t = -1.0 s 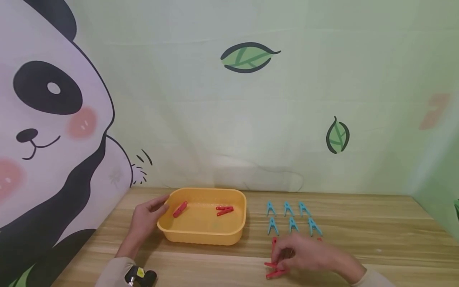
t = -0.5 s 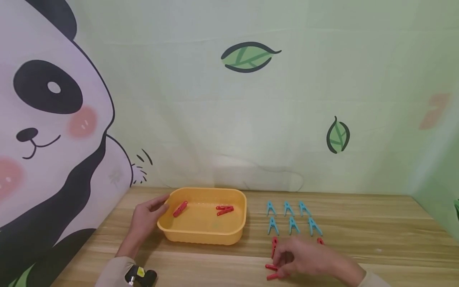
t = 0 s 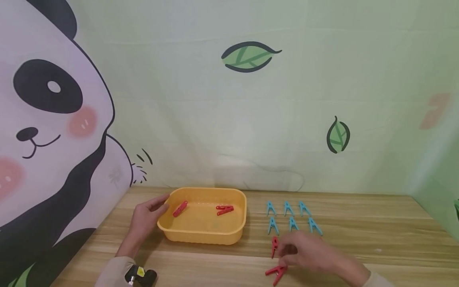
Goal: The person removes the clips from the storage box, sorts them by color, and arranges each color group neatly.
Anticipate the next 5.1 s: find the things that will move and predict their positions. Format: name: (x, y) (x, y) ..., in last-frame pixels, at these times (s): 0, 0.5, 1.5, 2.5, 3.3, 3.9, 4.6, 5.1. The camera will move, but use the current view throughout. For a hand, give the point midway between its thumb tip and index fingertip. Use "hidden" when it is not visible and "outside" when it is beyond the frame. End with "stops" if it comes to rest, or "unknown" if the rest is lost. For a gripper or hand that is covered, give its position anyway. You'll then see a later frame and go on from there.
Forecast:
right hand: (271, 254) (271, 257) (272, 256) (240, 202) (220, 201) (218, 206) (214, 206) (223, 211)

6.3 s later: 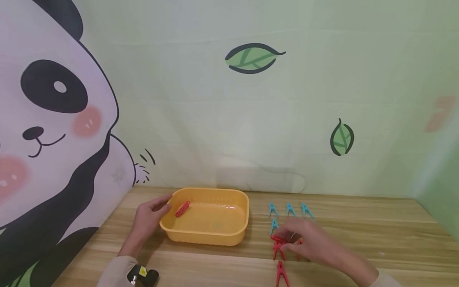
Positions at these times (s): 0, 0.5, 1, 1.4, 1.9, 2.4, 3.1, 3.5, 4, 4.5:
red clothespin: (280, 243) (297, 259) (304, 274) (305, 275) (304, 275) (306, 276) (310, 277) stops
right hand: (269, 235) (286, 252) (293, 267) (294, 260) (296, 261) (296, 258) (297, 259) (295, 255) (248, 220) (202, 205)

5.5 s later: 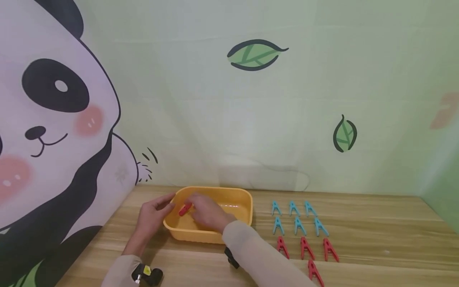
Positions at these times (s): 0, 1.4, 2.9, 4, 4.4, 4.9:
red clothespin: (186, 208) (190, 217) (263, 218) (335, 265) (338, 272) (339, 272)
right hand: (189, 207) (191, 211) (256, 215) (321, 261) stops

